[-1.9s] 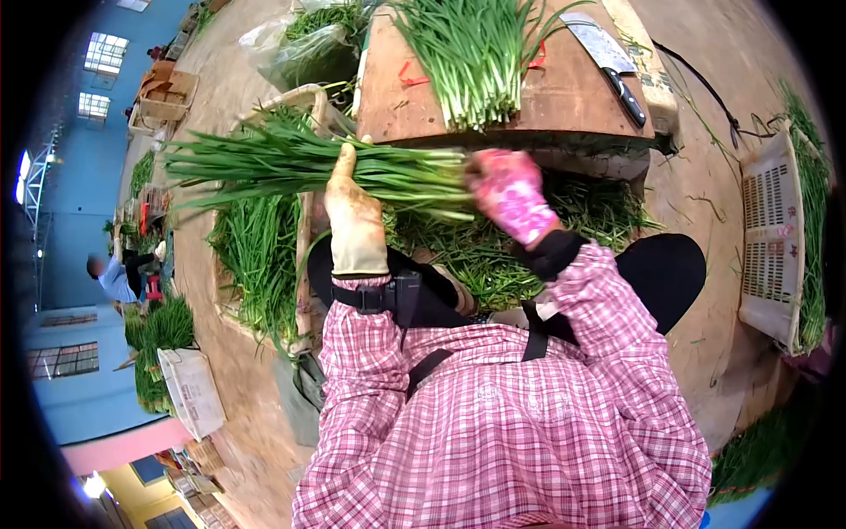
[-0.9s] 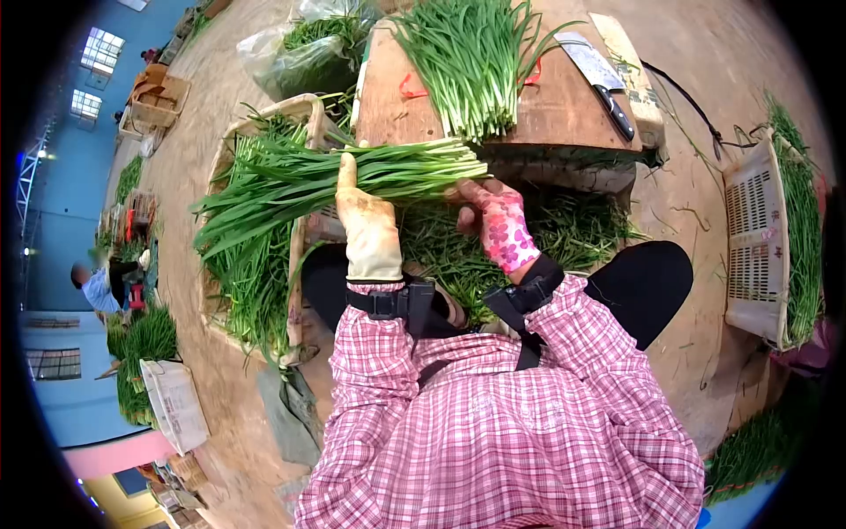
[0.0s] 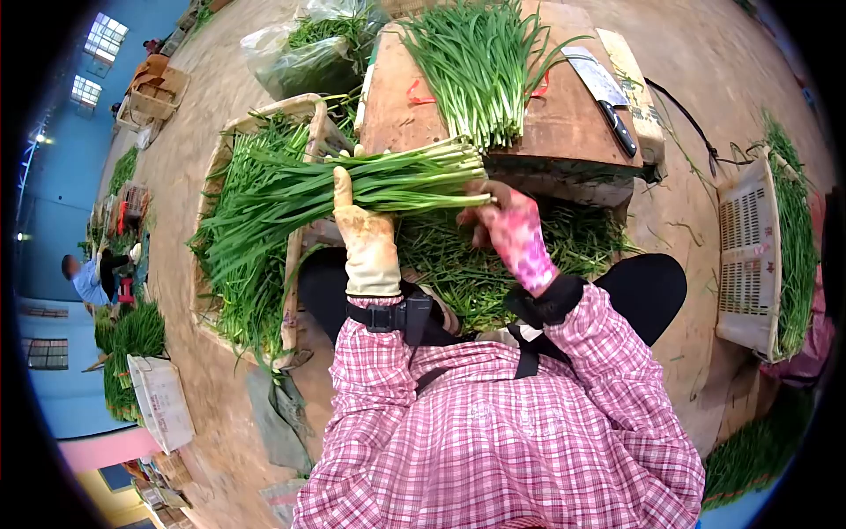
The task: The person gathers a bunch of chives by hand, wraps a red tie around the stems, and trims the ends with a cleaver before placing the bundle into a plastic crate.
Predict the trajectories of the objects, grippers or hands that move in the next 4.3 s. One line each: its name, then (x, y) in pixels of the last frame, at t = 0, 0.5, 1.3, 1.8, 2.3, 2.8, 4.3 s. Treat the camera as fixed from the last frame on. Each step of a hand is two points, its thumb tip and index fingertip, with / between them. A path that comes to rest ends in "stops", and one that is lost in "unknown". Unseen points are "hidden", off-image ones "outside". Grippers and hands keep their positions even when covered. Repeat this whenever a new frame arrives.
handful of green chives: (344, 186) (317, 181) (343, 185) (327, 187) (346, 188) (349, 189) (340, 182)
left hand: (338, 177)/(358, 153) (338, 180)/(321, 159) (340, 168)/(363, 150) (303, 178)/(317, 157) (321, 174)/(338, 156) (327, 180)/(347, 160) (336, 163)/(353, 154)
right hand: (477, 209)/(465, 189) (527, 206)/(520, 207) (479, 214)/(469, 193) (479, 204)/(485, 175) (492, 183)/(487, 175) (514, 172)/(510, 163) (467, 194)/(464, 180)

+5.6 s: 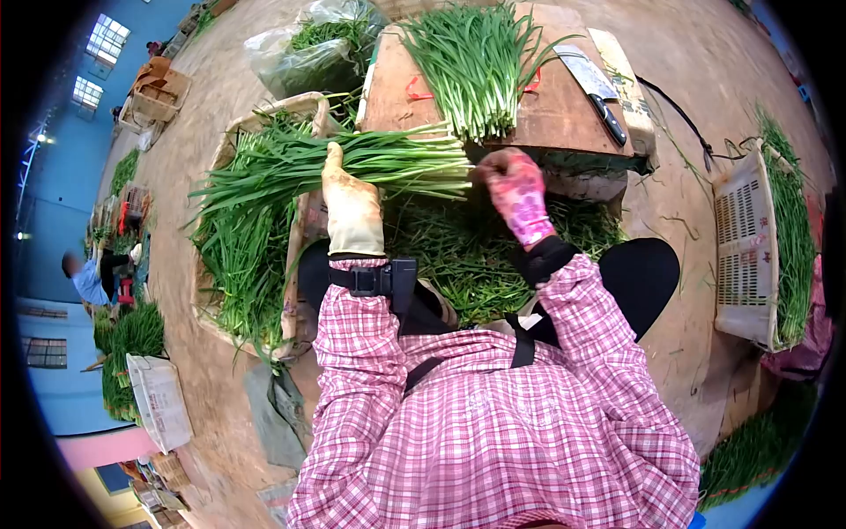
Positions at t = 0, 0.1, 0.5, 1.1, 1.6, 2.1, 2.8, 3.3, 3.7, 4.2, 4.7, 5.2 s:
handful of green chives: (333, 164) (327, 167) (335, 162) (318, 155) (326, 158) (339, 161) (341, 136) (421, 142) (419, 153) (413, 156) (412, 159) (419, 154)
left hand: (327, 148)/(353, 149) (320, 147)/(349, 143) (337, 149)/(367, 139) (346, 166)/(314, 141) (339, 166)/(321, 146) (352, 164)/(344, 147) (377, 135)/(385, 135) (408, 181)/(430, 173) (442, 191)/(460, 178) (441, 197)/(464, 187) (429, 191)/(463, 179) (455, 203)/(453, 189)
right hand: (480, 167)/(486, 162) (505, 160)/(505, 159) (448, 178)/(444, 185) (480, 225)/(482, 207) (505, 160)/(502, 149) (514, 151)/(509, 149) (430, 230)/(442, 166) (452, 210)/(444, 213) (446, 225)/(452, 214) (447, 227)/(457, 228) (448, 236)/(456, 237) (449, 200)/(458, 183)

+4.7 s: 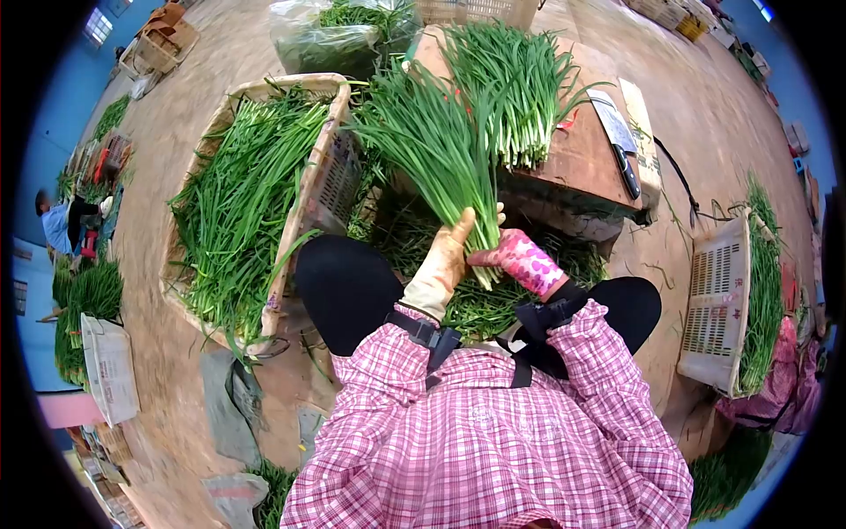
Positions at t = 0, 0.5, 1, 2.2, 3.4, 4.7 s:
handful of green chives: (449, 172) (456, 168) (474, 40) (346, 141) (440, 167) (438, 157)
left hand: (466, 211)/(491, 203) (484, 226)/(479, 210) (486, 115)/(453, 61) (404, 147)/(403, 140) (434, 221)/(483, 198) (465, 214)/(464, 203)
right hand: (471, 259)/(476, 260) (482, 223)/(487, 206) (471, 84)/(473, 65) (445, 227)/(461, 157) (492, 234)/(462, 244) (485, 210)/(481, 197)

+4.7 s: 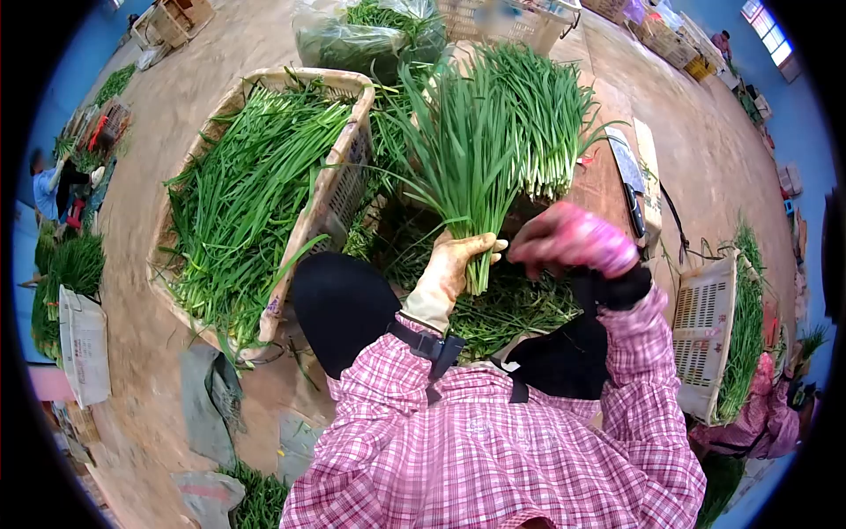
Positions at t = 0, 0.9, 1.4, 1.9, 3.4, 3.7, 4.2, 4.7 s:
handful of green chives: (469, 179) (474, 179) (479, 185) (481, 185) (489, 190) (494, 190) stops
left hand: (491, 239)/(488, 227) (497, 242)/(489, 222) (477, 215)/(505, 214) (504, 236)/(503, 224) (499, 241)/(507, 235) (499, 242)/(511, 234) (472, 224)/(499, 225) (487, 250)/(502, 250)
right hand: (522, 241)/(516, 226) (484, 186)/(488, 188) (525, 206)/(517, 201) (520, 295)/(500, 277) (507, 258)/(507, 246) (522, 282)/(503, 257) (512, 277)/(513, 258) (515, 257)/(512, 251)

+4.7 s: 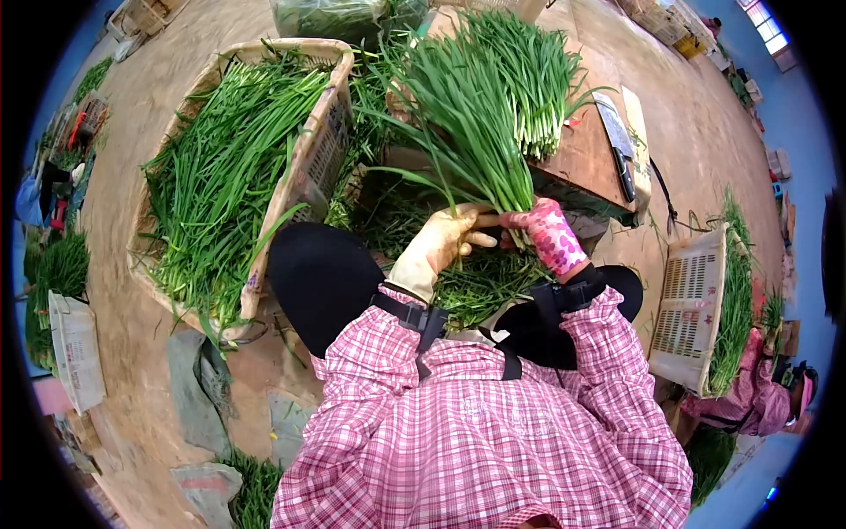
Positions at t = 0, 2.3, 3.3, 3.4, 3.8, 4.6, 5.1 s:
handful of green chives: (482, 152) (532, 77) hidden hidden hidden hidden hidden
red tie: (571, 122) (571, 122) (571, 122) (571, 122) (571, 122) (571, 122) (573, 87)
left hand: (474, 211)/(489, 211) (561, 100)/(562, 85) (563, 106)/(561, 88) unknown
right hand: (503, 216)/(500, 211) (544, 118)/(530, 122) (540, 162)/(542, 140) (546, 151)/(549, 131) (549, 223)/(555, 212) (584, 125)/(599, 129) (561, 94)/(561, 93)

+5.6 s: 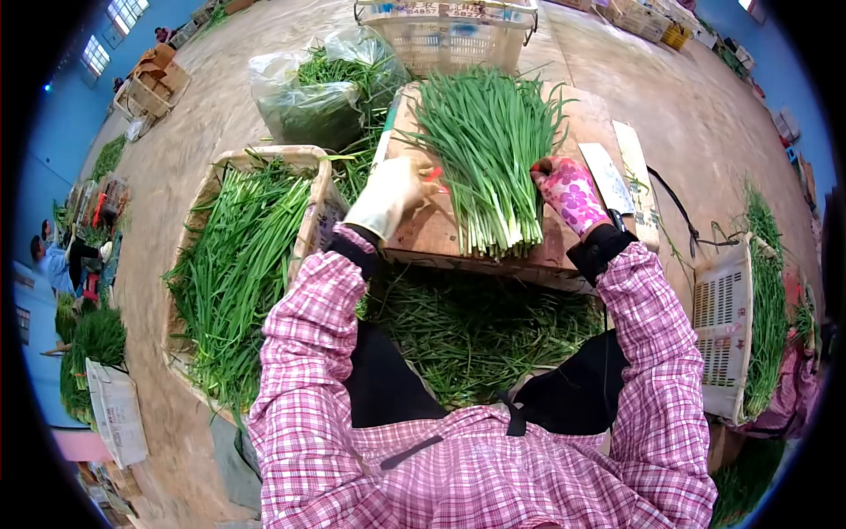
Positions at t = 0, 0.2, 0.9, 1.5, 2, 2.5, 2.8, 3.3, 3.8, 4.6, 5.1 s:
large bunch of green chives: (489, 159) (489, 159) (489, 159) (505, 152) (498, 146) (491, 160) (498, 163) (492, 159) (488, 154) (502, 158) (492, 162)
red tie: (434, 176) (435, 180) (438, 192) (553, 172) (559, 173) (570, 174) (564, 163) (558, 192) (556, 191) (556, 199) (551, 203)
left hand: (432, 184)/(428, 166) (398, 166)/(387, 158) (435, 191)/(431, 193) (564, 179)/(560, 184) (568, 180)/(564, 182) (573, 175)/(573, 174) (563, 165)/(558, 165) (574, 179)/(572, 175) (578, 172)/(571, 174) (580, 176)/(572, 178) (566, 170)/(566, 175)
right hand: (534, 175)/(536, 171) (541, 176)/(542, 174) (556, 169)/(553, 171) (558, 165)/(557, 162) (573, 176)/(568, 173) (581, 186)/(578, 176) (582, 183)/(582, 184) (573, 206)/(583, 194) (576, 208)/(580, 203) (566, 148)/(572, 154) (589, 186)/(583, 184)

